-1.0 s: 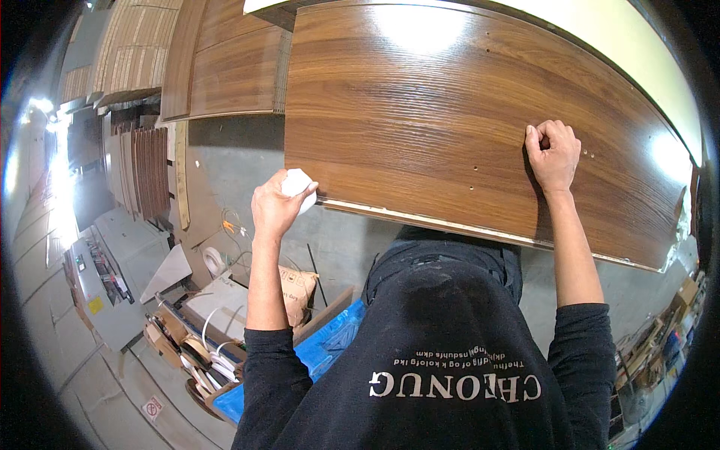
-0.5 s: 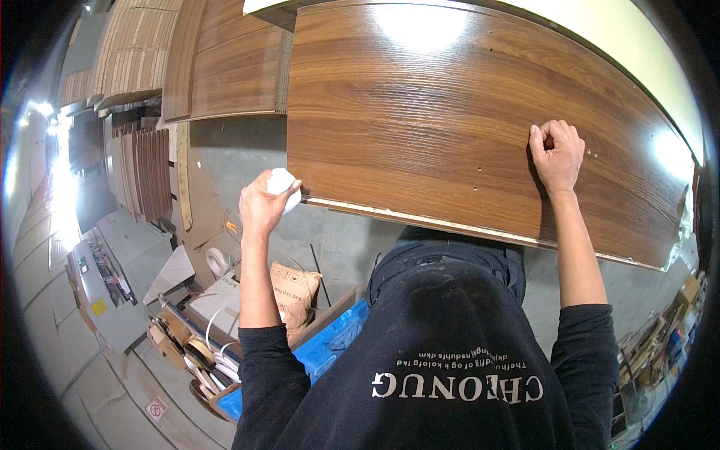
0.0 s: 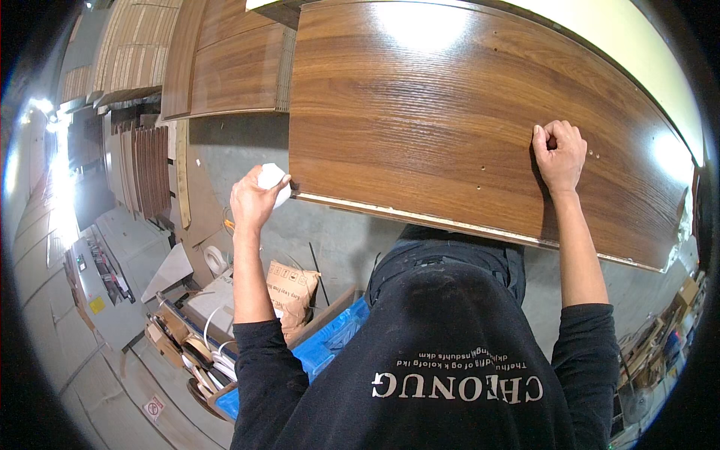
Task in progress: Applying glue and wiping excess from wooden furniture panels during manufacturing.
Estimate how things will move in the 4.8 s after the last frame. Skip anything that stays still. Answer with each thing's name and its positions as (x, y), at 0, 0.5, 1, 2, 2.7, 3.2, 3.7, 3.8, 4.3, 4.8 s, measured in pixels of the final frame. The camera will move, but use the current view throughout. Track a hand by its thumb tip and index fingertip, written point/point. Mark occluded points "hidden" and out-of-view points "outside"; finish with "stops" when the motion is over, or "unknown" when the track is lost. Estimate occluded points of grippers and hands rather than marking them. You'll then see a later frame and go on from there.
glue bottle wrapped in white cloth: (273, 183) (215, 223) (263, 211) (266, 163) (269, 136) (263, 137) (389, 206) (405, 201) (564, 246) (639, 272)
brown wood-grain panel: (488, 127) (488, 127) (488, 127) (565, 135) (555, 84) (540, 11) outside stops
left hand: (288, 177)/(271, 178) (194, 220)/(213, 203) (240, 205)/(257, 192) (246, 156)/(260, 142) (242, 126)/(263, 111) (226, 132)/(249, 111) (357, 182)/(397, 181) (375, 175)/(416, 177) (567, 219)/(576, 225) (646, 275)/(640, 254)
right hand: (538, 127)/(547, 141) (533, 124)/(543, 136) (557, 172)/(565, 179) (588, 233)/(589, 236) (599, 200)/(605, 213) (591, 101)/(591, 106) (522, 187)/(546, 160) (538, 193)/(570, 169) (637, 238)/(654, 240) (660, 236)/(656, 241)

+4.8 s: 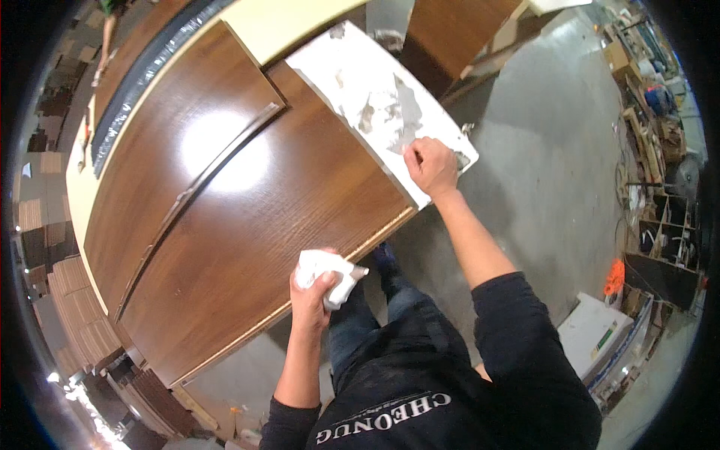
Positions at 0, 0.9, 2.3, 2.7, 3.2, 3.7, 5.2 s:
glue bottle wrapped in white cloth: (328, 276) (380, 236) (376, 254) (351, 258) (415, 254) (360, 267) (385, 244)
left hand: (332, 272)/(329, 249) (399, 231)/(379, 219) (395, 246)/(369, 243) (323, 257)/(333, 240) (399, 266)/(394, 227) (350, 274)/(362, 242) (400, 241)/(384, 229)
right hand: (405, 149)/(415, 157) (403, 154)/(412, 159) (405, 153)/(414, 158) (405, 154)/(413, 160) (439, 263)/(428, 225) (445, 272)/(413, 256) (397, 136)/(399, 135)

